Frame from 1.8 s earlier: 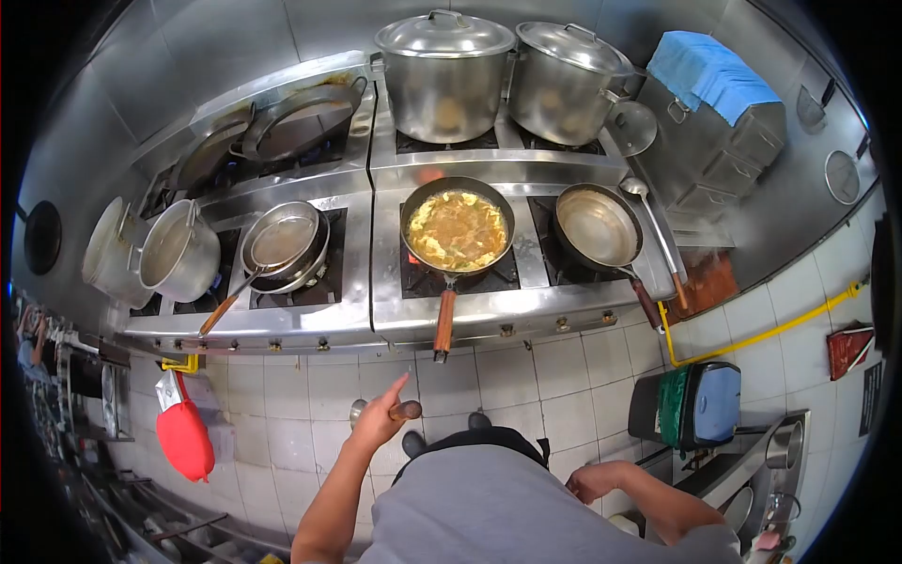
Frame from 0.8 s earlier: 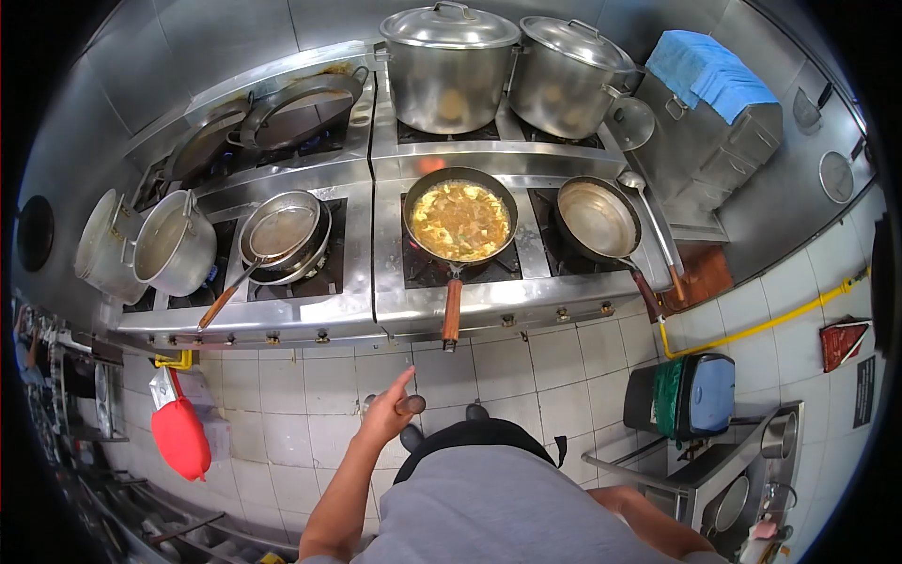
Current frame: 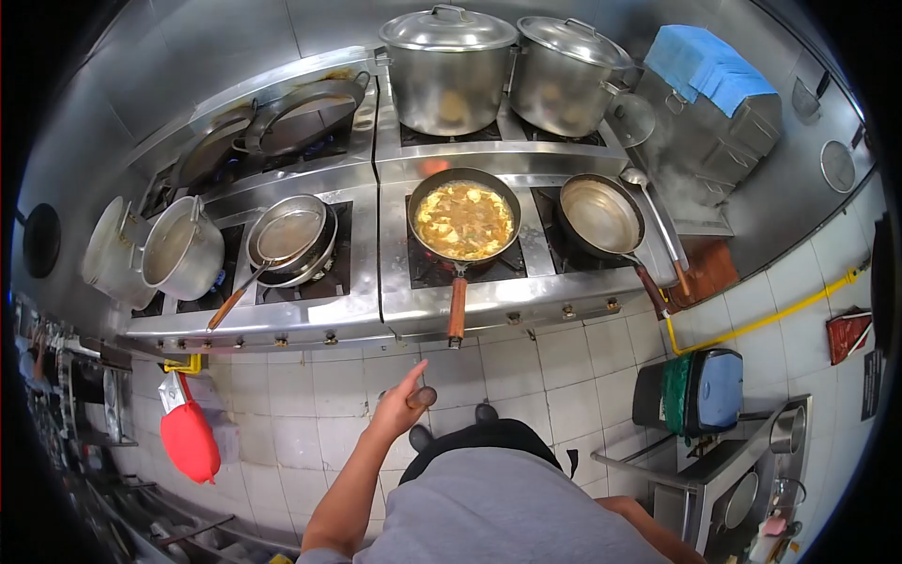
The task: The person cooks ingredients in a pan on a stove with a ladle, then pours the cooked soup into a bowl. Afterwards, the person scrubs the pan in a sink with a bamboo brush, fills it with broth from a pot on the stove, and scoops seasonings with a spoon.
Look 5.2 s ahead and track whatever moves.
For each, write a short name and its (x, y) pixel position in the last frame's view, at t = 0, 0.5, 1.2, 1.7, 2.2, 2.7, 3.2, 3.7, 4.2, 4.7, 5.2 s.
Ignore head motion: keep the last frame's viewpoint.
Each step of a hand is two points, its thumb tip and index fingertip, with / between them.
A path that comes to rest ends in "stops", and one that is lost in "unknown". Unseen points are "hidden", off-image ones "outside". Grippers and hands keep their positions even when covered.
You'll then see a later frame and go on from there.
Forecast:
steel ladle with wooden grip: (409, 399) (414, 393) (413, 402) (409, 418) (414, 416) (405, 415) (400, 414) (402, 412) (401, 406) (400, 400) (406, 406)
left hand: (428, 396)/(422, 358) (428, 390)/(424, 350) (430, 397)/(420, 365) (425, 413)/(415, 387) (429, 411)/(422, 386) (423, 410)/(414, 383) (418, 409)/(408, 383) (417, 410)/(408, 383) (417, 402)/(406, 374) (418, 396)/(408, 368) (425, 403)/(418, 380)
right hand: (570, 526)/(561, 516) (576, 532)/(571, 523) (546, 411)/(545, 417) (557, 469)/(558, 472) (508, 435)/(500, 437) (470, 449)/(461, 445) (464, 456)/(454, 452) (441, 456)/(442, 464) (460, 464)/(456, 470) (466, 447)/(460, 452) (572, 444)/(575, 448)

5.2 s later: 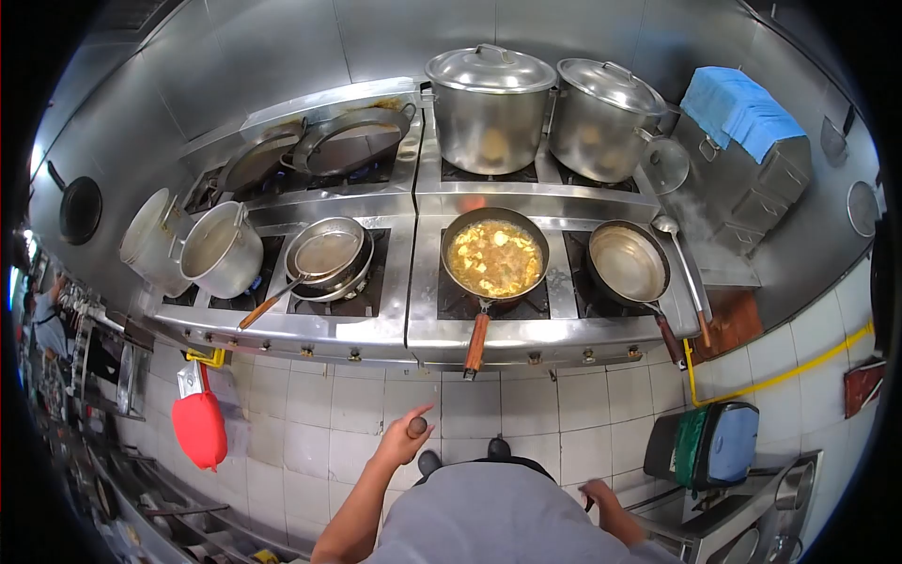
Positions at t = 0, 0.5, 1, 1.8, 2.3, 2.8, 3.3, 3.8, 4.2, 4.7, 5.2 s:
steel ladle with wooden grip: (416, 427) (421, 434) (411, 437) (412, 433) (418, 431) (417, 442) (437, 445) (406, 445) (501, 443) (513, 458) (511, 453)
left hand: (434, 427)/(431, 405) (437, 435)/(436, 414) (429, 435)/(426, 414) (429, 431)/(427, 411) (434, 430)/(433, 410) (433, 441)/(430, 421) (449, 446)/(450, 425) (473, 464)/(483, 448) (363, 481)/(359, 476) (386, 477)/(383, 473) (406, 474)/(402, 467)
right hand: (575, 486)/(578, 490) (554, 487)/(555, 488) (579, 545)/(569, 532) unknown

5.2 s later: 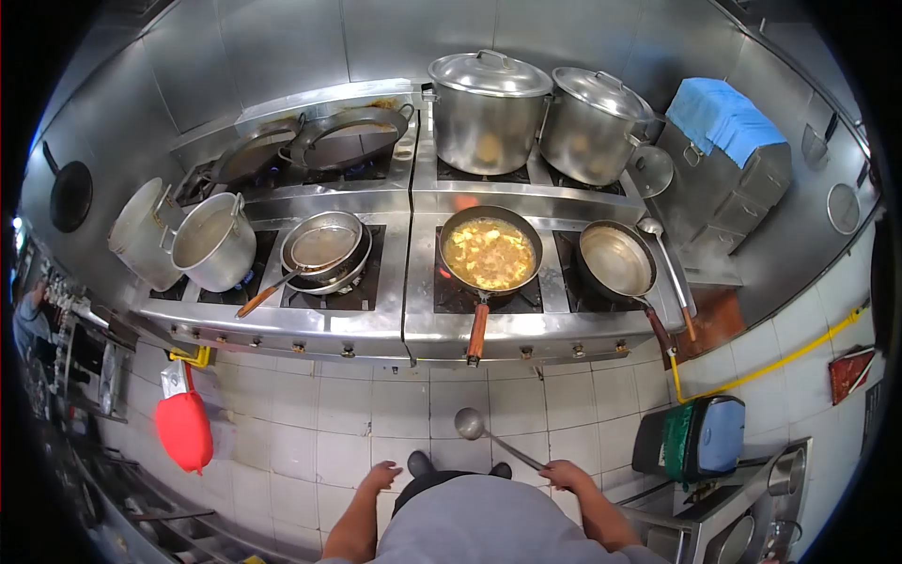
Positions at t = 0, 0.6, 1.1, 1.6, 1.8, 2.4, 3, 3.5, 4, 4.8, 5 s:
black frying pan with wooden handle: (489, 251) (489, 251) (489, 251) (489, 251) (489, 251) (489, 250) (495, 264) (555, 329) (646, 441) outside outside
steel ladle with wooden grip: (507, 446) (597, 480) (616, 530) (618, 519) (617, 517) (596, 522) (593, 478) (616, 398) (660, 486) outside hidden
left hand: (403, 471)/(397, 464) (447, 363)/(448, 369) (460, 352)/(460, 350) (459, 350)/(459, 346) (458, 353)/(459, 352) (488, 304)/(492, 319) (496, 336)/(492, 340) (515, 423)/(513, 417) (584, 511)/(583, 504) outside outside
right hand: (539, 472)/(544, 475) (608, 515)/(614, 516) (614, 562)/(618, 563) (617, 552)/(621, 554) (617, 551)/(620, 552) (589, 556)/(592, 559) (575, 536)/(574, 537) (602, 480)/(622, 455) (634, 559)/(654, 538) unknown

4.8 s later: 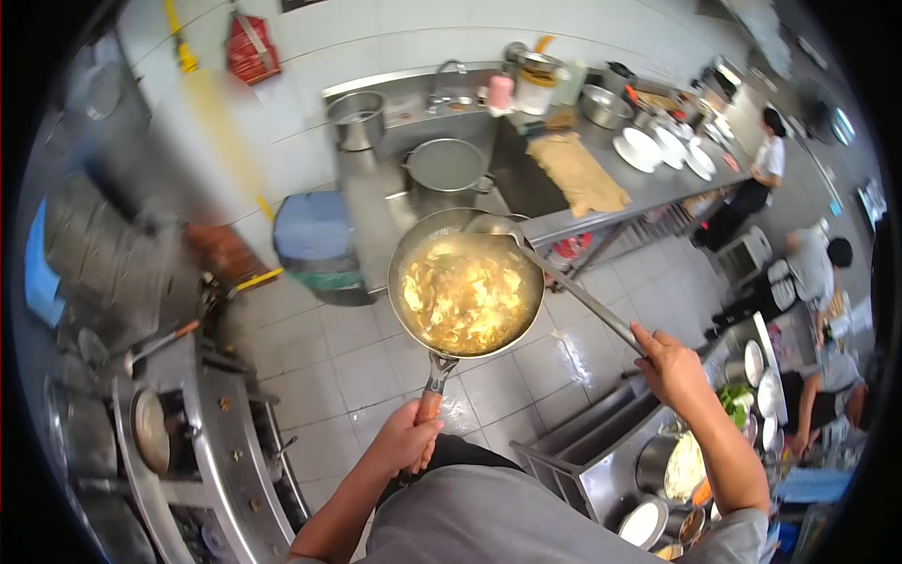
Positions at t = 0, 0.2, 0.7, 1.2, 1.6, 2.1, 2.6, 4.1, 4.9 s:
black frying pan with wooden handle: (467, 285) (516, 273) (579, 273) (602, 246) (624, 208) (635, 153) (640, 115) (627, 104) (629, 101)
steel ladle with wooden grip: (568, 285) (608, 330) (591, 417) (587, 345) (633, 295) (655, 215) (651, 182) (648, 150) (646, 148)
left hand: (440, 421)/(439, 413) (472, 391)/(470, 386) (505, 352)/(502, 349) (527, 314)/(524, 313) (571, 264)/(568, 263) (618, 195)/(615, 193) (631, 147)/(628, 146) (656, 147)/(651, 146) (654, 147)/(647, 144)
right hand: (643, 363)/(637, 325) (653, 408)/(659, 370) (614, 440)/(605, 441) (600, 376)/(595, 362) (663, 332)/(667, 312) (700, 246)/(705, 225) (696, 184)/(695, 177) (700, 157)/(694, 147) (702, 162)/(697, 149)

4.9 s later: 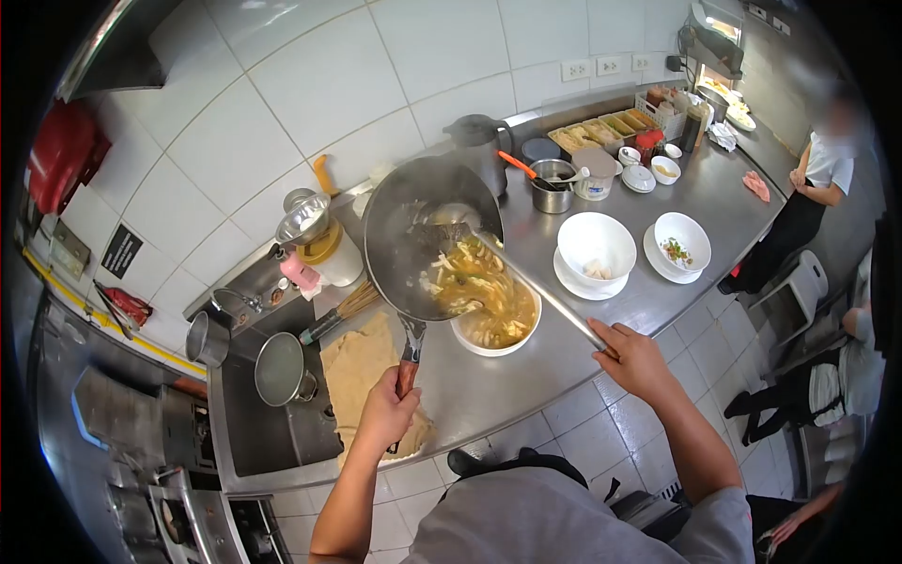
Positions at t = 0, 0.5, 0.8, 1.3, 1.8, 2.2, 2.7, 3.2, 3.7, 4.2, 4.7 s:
black frying pan with wooden handle: (433, 240) (450, 238) (448, 239) (403, 249) (265, 413) (250, 416) (269, 375) (263, 365) stops
steel ladle with wooden grip: (533, 282) (559, 323) (558, 351) (513, 347) (356, 451) (314, 455) (297, 398) (297, 398) (297, 398) (297, 398) (274, 416)
bamboo wok brush: (340, 312) (340, 312) (340, 312) (340, 312) (340, 312) (340, 312) (340, 312) (340, 312) (336, 312) (299, 337) (276, 366)
left hand: (418, 388)/(412, 379) (424, 395)/(414, 374) (422, 394)/(412, 371) (406, 410)/(401, 395) (286, 514)/(289, 506) (262, 496)/(264, 493) (269, 452)/(273, 445) (265, 431)/(271, 429) (269, 433)/(271, 423) (301, 407)/(320, 409) (277, 437)/(288, 434)
right hand: (600, 355)/(592, 320) (616, 395)/(616, 361) (635, 415)/(628, 380) (586, 440)/(575, 404) (364, 504)/(354, 483) (297, 491)/(292, 475) (254, 328)/(253, 313) (251, 310)/(252, 305) (316, 319)/(333, 311) (291, 350)/(303, 331) (285, 402)/(286, 374)

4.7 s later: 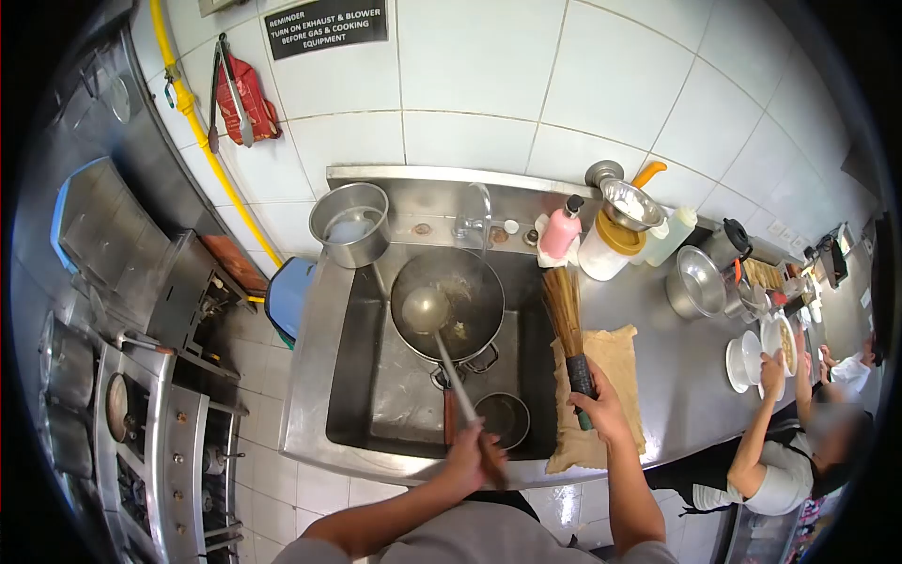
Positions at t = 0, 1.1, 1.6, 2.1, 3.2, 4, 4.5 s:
steel ladle with wooden grip: (455, 384) (441, 387) (438, 379) (437, 368) (414, 349) (418, 356) (439, 374)
bamboo wok brush: (571, 343) (485, 310) (493, 316) (493, 340) (505, 312) (514, 305) (491, 312)
left hand: (474, 419)/(482, 417) (425, 411)/(432, 401) (425, 413)/(426, 399) (423, 405)/(423, 392) (384, 406)/(385, 380) (400, 413)/(397, 396) (419, 402)/(426, 412)
right hand: (575, 392)/(580, 358) (496, 333)/(497, 309) (509, 343)/(508, 319) (512, 357)/(509, 334) (516, 342)/(522, 313) (524, 341)/(530, 321) (504, 343)/(505, 314)

